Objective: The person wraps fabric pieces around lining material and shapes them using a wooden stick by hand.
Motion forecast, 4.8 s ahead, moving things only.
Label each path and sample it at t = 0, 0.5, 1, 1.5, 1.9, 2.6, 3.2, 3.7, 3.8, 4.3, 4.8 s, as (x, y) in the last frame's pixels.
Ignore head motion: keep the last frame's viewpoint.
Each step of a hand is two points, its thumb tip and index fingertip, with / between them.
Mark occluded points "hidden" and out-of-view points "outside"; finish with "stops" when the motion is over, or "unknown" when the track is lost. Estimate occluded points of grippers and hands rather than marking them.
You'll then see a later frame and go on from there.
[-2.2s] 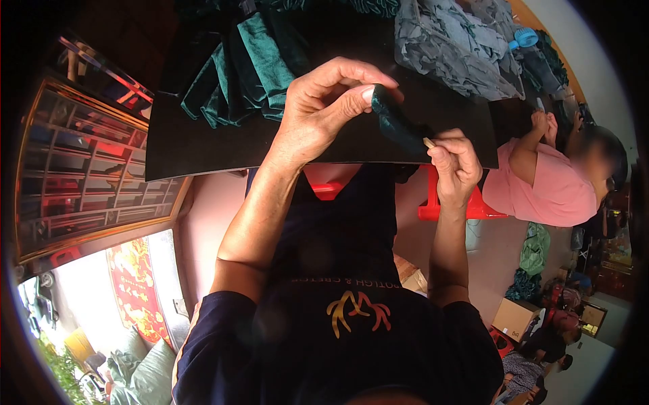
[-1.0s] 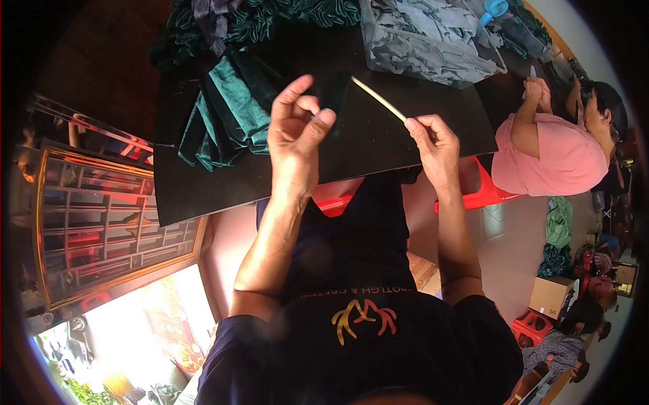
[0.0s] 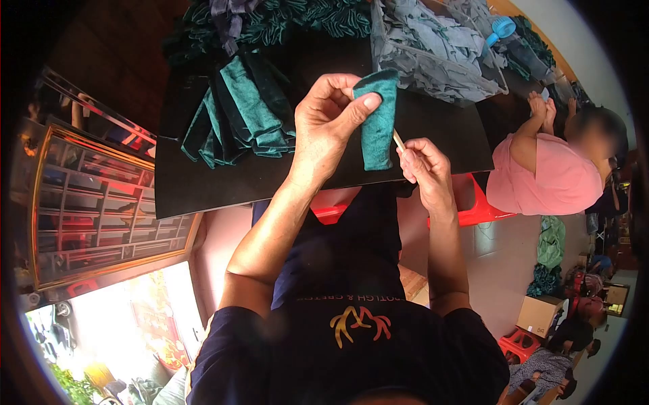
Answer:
green velvet fabric piece: (378, 119) (381, 127) (374, 129) (380, 124) (385, 131) (386, 138) (394, 155) (393, 132) (396, 133) (392, 147) (405, 138)
thin wooden stick: (399, 141) (405, 146) (400, 144) (404, 146) (409, 150) (402, 157) (402, 153) (402, 149) (407, 148) (413, 146) (419, 144)
left hand: (375, 99)/(365, 86) (380, 117)/(371, 105) (375, 114)/(367, 103) (378, 114)/(376, 91) (382, 111)/(384, 95) (394, 119)/(392, 107) (407, 138)/(410, 133) (392, 120)/(391, 105) (394, 121)/(394, 109) (397, 129)/(406, 113) (397, 131)/(399, 116)
right hand: (408, 152)/(401, 151) (411, 153)/(407, 151) (409, 154)/(406, 152) (412, 157)/(408, 155) (416, 158)/(410, 157) (405, 162)/(399, 162) (390, 169)/(382, 167) (396, 156)/(402, 154) (400, 155)/(408, 152) (403, 163)/(397, 163) (418, 153)/(425, 145)

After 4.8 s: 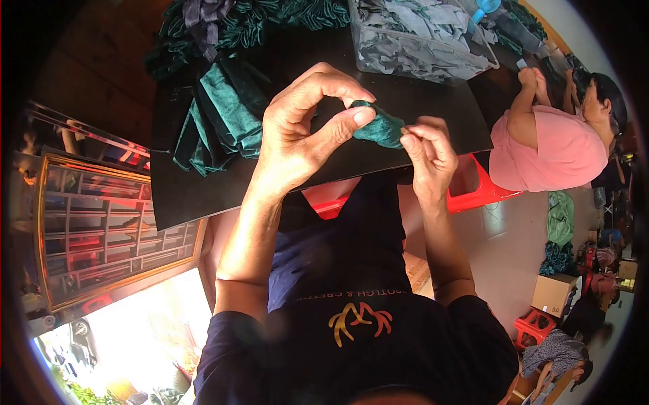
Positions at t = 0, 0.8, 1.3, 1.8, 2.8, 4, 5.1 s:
green velvet fabric piece: (378, 125) (368, 136) (333, 112) (313, 123) hidden hidden hidden
thin wooden stick: (404, 130) (408, 116) (410, 108) (366, 118) (390, 98) (405, 123) (405, 123)
green velvet piece with grey lining: hidden hidden hidden hidden hidden (406, 48) (356, 90)
left hand: (369, 118)/(368, 102) (364, 116)/(358, 108) (316, 100)/(311, 88) (292, 91)/(285, 80) outside (398, 28)/(401, 17) (342, 80)/(352, 86)
right hand: (404, 139)/(410, 130) (386, 141)/(381, 143) (392, 136)/(392, 107) (357, 138)/(360, 140) (389, 106)/(389, 103) (436, 85)/(418, 76) (373, 82)/(371, 82)

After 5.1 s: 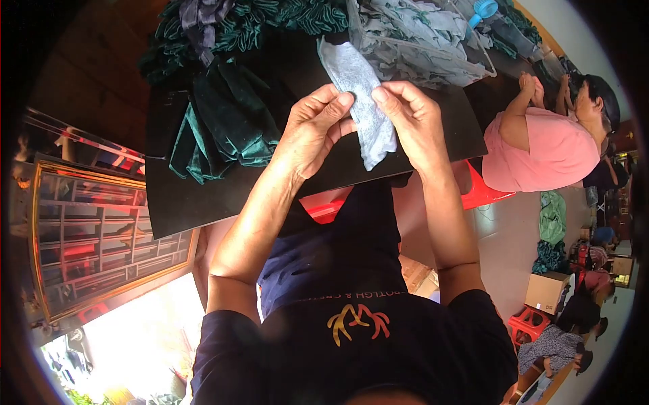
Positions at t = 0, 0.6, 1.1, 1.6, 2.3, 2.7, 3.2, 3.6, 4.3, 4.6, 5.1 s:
green velvet piece with grey lining: (360, 101) (351, 114) (355, 123) (343, 107) (351, 105) (346, 109) (340, 106) (337, 105) (334, 108) (339, 110) (350, 117)
left hand: (347, 92)/(357, 98) (352, 107)/(350, 111) (348, 113)/(351, 119) (340, 103)/(329, 103) (347, 106)/(343, 98) (344, 101)/(339, 92) (336, 104)/(329, 100) (341, 101)/(326, 93) (345, 110)/(340, 95) (354, 109)/(335, 100) (356, 113)/(344, 110)
right hand: (378, 94)/(374, 92) (358, 109)/(358, 103) (365, 109)/(355, 112) (350, 107)/(352, 102) (351, 113)/(359, 109) (358, 107)/(362, 101) (345, 117)/(353, 111) (336, 126)/(348, 118) (332, 126)/(348, 115) (342, 117)/(355, 109) (364, 106)/(361, 108)

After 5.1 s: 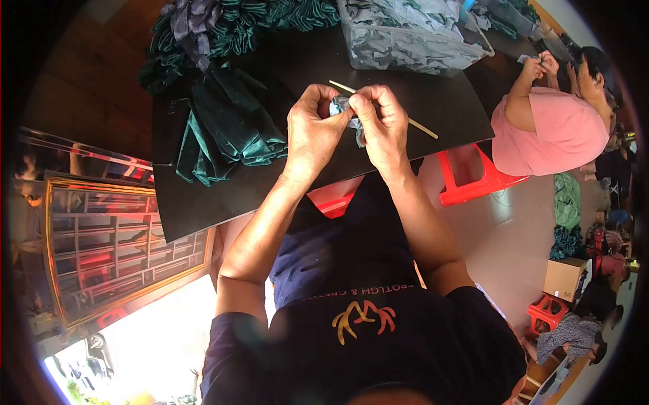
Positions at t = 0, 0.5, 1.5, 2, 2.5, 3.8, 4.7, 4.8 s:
green velvet piece with grey lining: (343, 108) (348, 116) (371, 118) (375, 116) (384, 107) (438, 113) (403, 103) (384, 106)
left hand: (350, 104)/(337, 102) (337, 109)/(336, 112) (342, 105)/(352, 130) (351, 105)/(364, 122) (396, 133)/(408, 125) (360, 129)/(385, 103) (358, 110)/(366, 115) (336, 91)/(350, 96)
right hand: (355, 96)/(353, 98) (354, 93)/(348, 100) (385, 113)/(376, 95) (404, 94)/(376, 84) (417, 88)/(380, 96) (470, 86)/(431, 80) (475, 76)/(446, 80) (463, 88)/(436, 98)

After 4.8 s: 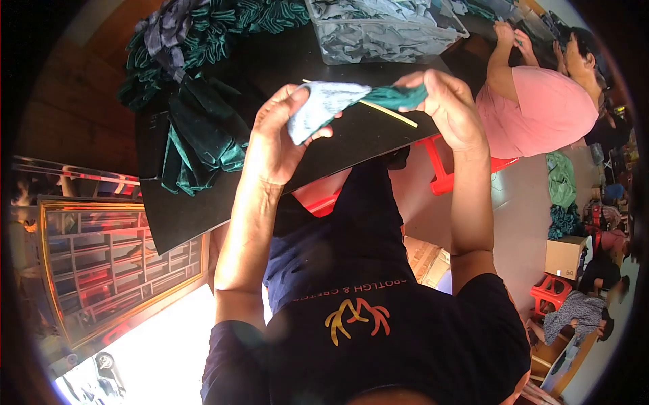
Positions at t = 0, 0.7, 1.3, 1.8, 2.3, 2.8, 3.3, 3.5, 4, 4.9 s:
green velvet piece with grey lining: (350, 98) (343, 94) (334, 79) (329, 67) (319, 72) (323, 79) (313, 85) (311, 86) (303, 87) (309, 95)
left hand: (299, 89)/(315, 92) (310, 84)/(333, 93) (335, 104)/(333, 98) (328, 92)/(321, 88) (323, 95)/(319, 86) (318, 99)/(311, 84) (313, 95)/(302, 83) (310, 91)/(296, 85) (305, 94)/(301, 89) (310, 100)/(309, 87)
right hand: (432, 71)/(405, 84) (363, 67)/(355, 71) (356, 70)/(352, 74) (350, 64)/(349, 66) (335, 87)/(340, 81) (323, 101)/(328, 97) (323, 96)/(330, 90) (317, 106)/(318, 99) stops

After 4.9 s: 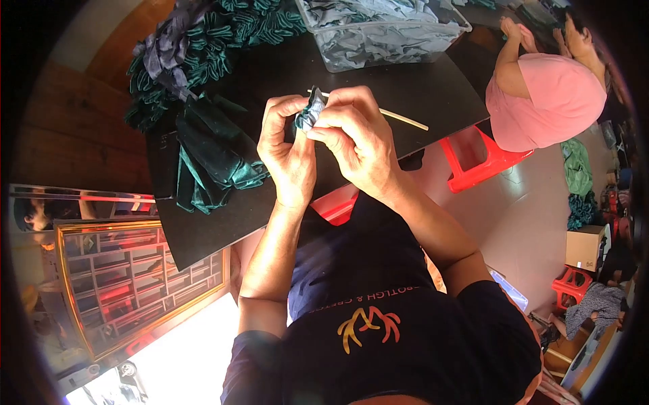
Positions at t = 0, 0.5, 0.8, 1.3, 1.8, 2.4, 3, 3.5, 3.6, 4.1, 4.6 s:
green velvet piece with grey lining: (309, 112) (306, 101) (305, 107) (301, 110) (303, 117) (304, 120) (318, 161) (339, 161) (338, 153) (318, 135) (317, 144)
left hand: (313, 116)/(310, 104) (311, 101)/(300, 88) (315, 109)/(302, 95) (312, 110)/(293, 101) (317, 123)/(302, 104) (319, 117)/(302, 114) (313, 132)/(318, 130) (301, 130)/(319, 140) (294, 129)/(313, 137) (290, 144)/(301, 160) (289, 143)/(326, 145)
right hand: (317, 129)/(321, 118) (323, 144)/(341, 124) (310, 130)/(324, 114) (306, 129)/(322, 113) (307, 138)/(314, 130) (321, 128)/(322, 124) (320, 102)/(317, 107) (334, 102)/(333, 103) (338, 132)/(345, 126) (328, 156)/(336, 152) (322, 149)/(312, 123)

